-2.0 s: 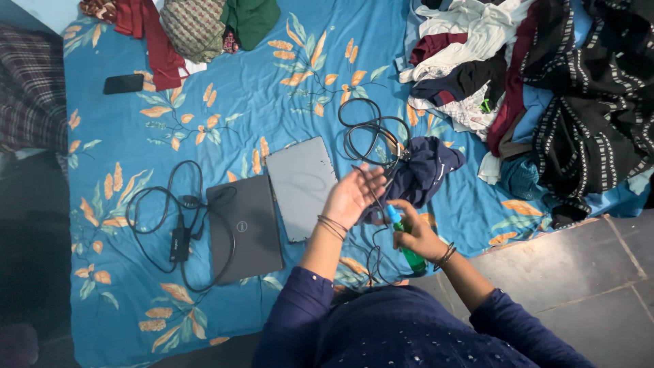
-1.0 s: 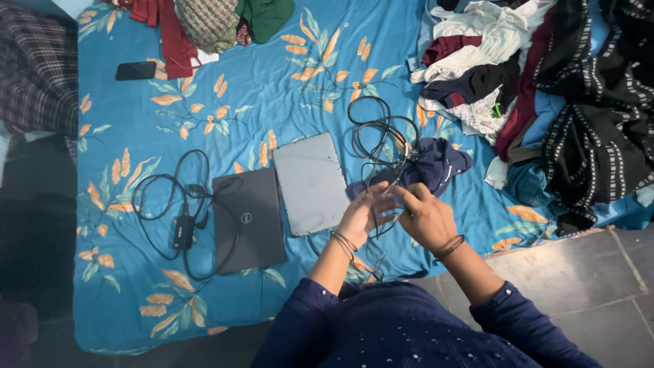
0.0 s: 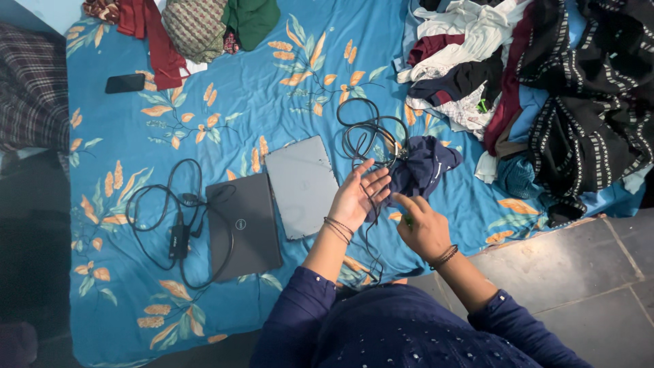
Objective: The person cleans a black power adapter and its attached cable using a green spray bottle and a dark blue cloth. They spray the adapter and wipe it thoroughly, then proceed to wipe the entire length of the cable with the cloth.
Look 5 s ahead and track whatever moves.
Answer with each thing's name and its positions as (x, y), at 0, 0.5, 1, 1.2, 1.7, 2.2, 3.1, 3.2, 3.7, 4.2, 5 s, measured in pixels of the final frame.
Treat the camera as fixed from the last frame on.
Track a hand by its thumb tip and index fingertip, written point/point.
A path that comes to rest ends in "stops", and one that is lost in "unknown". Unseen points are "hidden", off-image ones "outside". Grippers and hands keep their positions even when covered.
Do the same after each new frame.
green spray bottle with blue nozzle: (409, 220) (409, 219) (405, 241) (407, 221) (385, 198) (380, 212) hidden hidden hidden (435, 203) (449, 199)
dark blue cloth: (422, 167) (422, 167) (422, 167) (422, 167) (422, 167) (422, 167) (422, 167) (422, 167) (422, 167) (422, 167) (421, 129)
black power adapter with cable: (372, 196) (373, 195) (377, 186) (375, 188) (361, 199) (365, 191) (364, 186) (364, 186) (363, 187) (361, 181) (349, 167)
left hand: (355, 170)/(372, 162) (357, 168)/(374, 159) (358, 168)/(373, 159) (389, 217)/(397, 212) (344, 177)/(357, 181) (345, 170)/(358, 171) (326, 151)/(341, 150) (325, 149)/(339, 147) (322, 151)/(336, 149) (314, 165)/(332, 171) (339, 187)/(344, 174)
right hand: (403, 220)/(395, 196) (402, 220)/(395, 197) (392, 228)/(389, 194) (398, 208)/(400, 170) (383, 200)/(375, 176) (386, 214)/(376, 193) (390, 243)/(376, 226) (390, 243)/(377, 227) (397, 245)/(383, 229) (443, 194)/(467, 175) (477, 127)/(466, 119)

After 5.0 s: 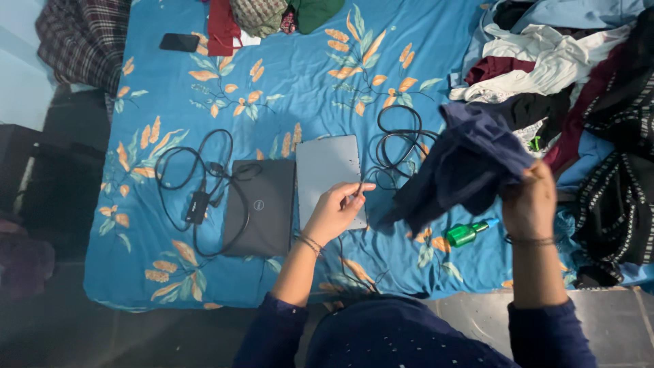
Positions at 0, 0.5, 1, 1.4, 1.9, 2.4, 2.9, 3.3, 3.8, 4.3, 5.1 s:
dark blue cloth: (465, 164) (375, 223) (392, 210) (428, 213) (435, 218) (435, 227) (453, 206) (437, 234) (391, 223) (407, 239) (421, 248)
black power adapter with cable: (378, 179) (417, 163) (414, 167) (380, 191) (392, 209) (402, 200) (401, 202) (390, 193) (406, 162) (412, 175) (413, 194)
left hand: (363, 197)/(371, 185) (389, 223)/(385, 204) (372, 200)/(371, 200) (235, 169)/(262, 169) (75, 247)/(117, 234) (120, 203)/(143, 206) (361, 199)/(359, 199) (380, 200)/(383, 196) (407, 245)/(418, 224) (406, 193)/(411, 186) (276, 148)/(283, 147)
right hand: (527, 169)/(517, 157) (387, 240)/(387, 190) (408, 215)/(404, 193) (450, 209)/(449, 195) (463, 210)/(462, 193) (454, 218)/(467, 201) (521, 182)/(500, 177) (487, 196)/(463, 188) (432, 203)/(421, 195) (440, 187)/(426, 206) (447, 223)/(447, 229)

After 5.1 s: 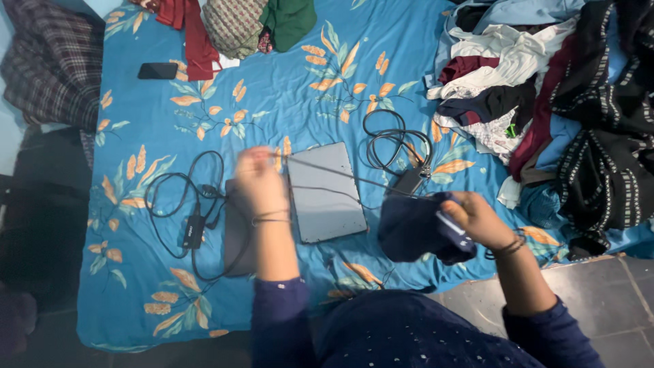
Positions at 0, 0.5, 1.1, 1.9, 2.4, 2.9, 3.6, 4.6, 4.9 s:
green spray bottle with blue nozzle: (473, 216) (473, 216) (473, 216) (473, 216) (473, 216) (473, 216) (473, 216) (466, 226) (453, 219)
dark blue cloth: (422, 227) (380, 225) hidden (397, 208) (451, 194) (421, 208) (427, 220) (399, 242) (399, 242)
black power adapter with cable: (405, 184) (407, 184) (392, 181) (408, 181) (393, 193) (409, 183) (392, 166) (397, 172) (390, 166)
left hand: (271, 156)/(278, 154) (391, 202)/(395, 192) (292, 168)/(295, 171) (392, 207)/(383, 211) (306, 183)/(314, 189) (388, 217)/(386, 206) (337, 198)/(350, 211) (367, 208)/(379, 194) (360, 202)/(370, 189)
right hand: (439, 207)/(440, 213) (416, 210)/(418, 210) (430, 191)/(430, 192) (405, 209)/(405, 196) (422, 193)/(424, 200) (407, 203)/(406, 204) (425, 196)/(414, 199) (440, 220)/(462, 227) (437, 228)/(454, 219)

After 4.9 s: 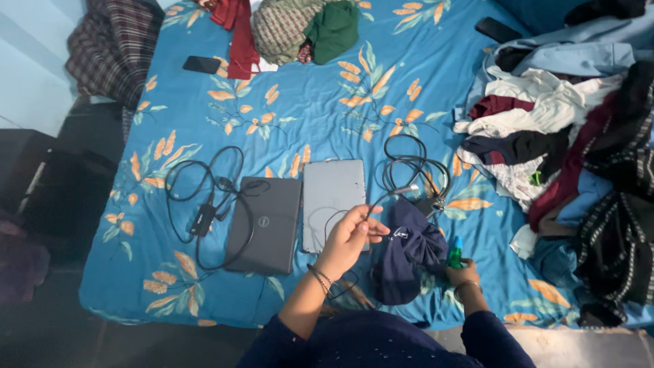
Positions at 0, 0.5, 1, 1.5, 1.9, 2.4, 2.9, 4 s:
green spray bottle with blue nozzle: (455, 257) (441, 236) (425, 270) (421, 281) (416, 280) (402, 260) (400, 250) (406, 253)
black power adapter with cable: (404, 191) (409, 198) (415, 205) (416, 206) (415, 207) (410, 200) (410, 200) (413, 208)
left hand: (367, 221)/(380, 210) (373, 220)/(383, 223) (383, 220)/(392, 222) (393, 219)/(403, 223) (393, 220)/(402, 223) (407, 231)/(402, 236) (401, 223)/(394, 228) (392, 213)/(404, 212)
right hand: (445, 262)/(464, 256) (451, 231)/(443, 219) (473, 244)/(467, 191) (476, 244)/(462, 201) (459, 240)/(449, 209) (426, 228)/(438, 203) (422, 230)/(439, 195) (404, 245)/(410, 215)

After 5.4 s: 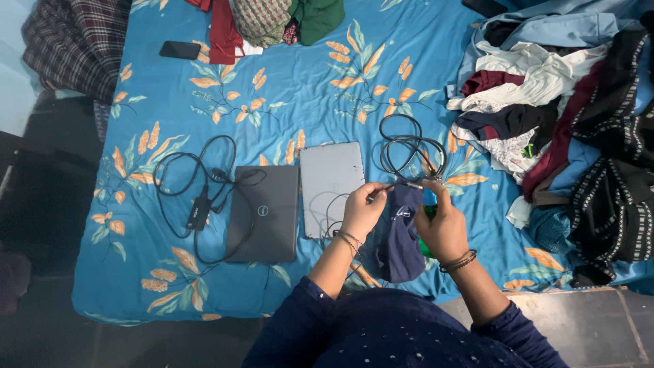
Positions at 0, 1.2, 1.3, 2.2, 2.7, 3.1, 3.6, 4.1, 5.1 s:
green spray bottle with blue nozzle: (427, 225) (470, 210) stops
dark blue cloth: (402, 235) (402, 235) (403, 230) (411, 218) (408, 204) (404, 228) (416, 227) (414, 224) (407, 228)
black power adapter with cable: (405, 185) (399, 183) (399, 182) (413, 165) (413, 164) (412, 161) (411, 163) (414, 170) (418, 180)
left hand: (385, 193)/(391, 190) (372, 195)/(379, 192) (371, 195)/(378, 192) (396, 208)/(398, 205) (395, 211)/(380, 190) (397, 216)/(394, 213) (404, 221)/(410, 192) (408, 210)/(401, 194) (409, 209)/(399, 193)
right hand: (421, 207)/(428, 182) (427, 216)/(443, 206) (407, 229)/(427, 219) (431, 204)/(414, 192) (428, 189)/(419, 182) (435, 184)/(416, 181) (438, 185)/(422, 186) (415, 193)/(409, 182) (420, 201)/(414, 201)

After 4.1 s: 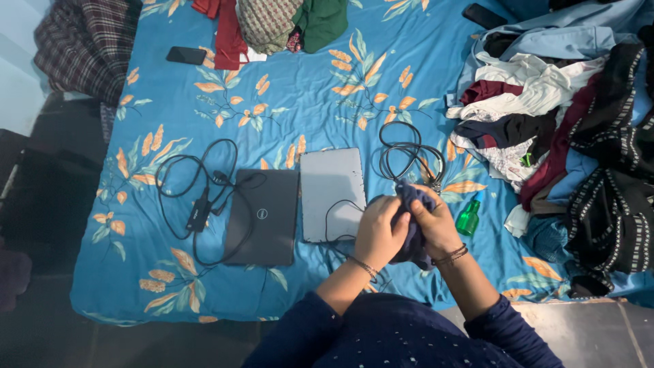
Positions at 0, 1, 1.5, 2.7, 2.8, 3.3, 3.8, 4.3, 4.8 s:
dark blue cloth: (413, 225) (406, 231) (406, 230) (386, 232) (374, 236) (384, 247) (399, 245) (399, 240) (383, 240)
black power adapter with cable: (415, 176) (418, 186) (421, 190) (417, 198) stops
left hand: (408, 215)/(402, 199) (409, 214)/(399, 198) (407, 218)/(398, 201) (373, 188)/(368, 184) (354, 176)/(348, 171) (334, 175)/(341, 167) (384, 220)/(377, 216) (378, 204)/(388, 206) (344, 168)/(356, 174)
right hand: (415, 199)/(410, 188) (420, 207)/(414, 207) (416, 206)/(407, 204) (385, 219)/(380, 220) (384, 227)/(379, 227) (395, 227)/(398, 229) (402, 216)/(410, 215) (392, 224)/(403, 219) (385, 240)/(392, 228)

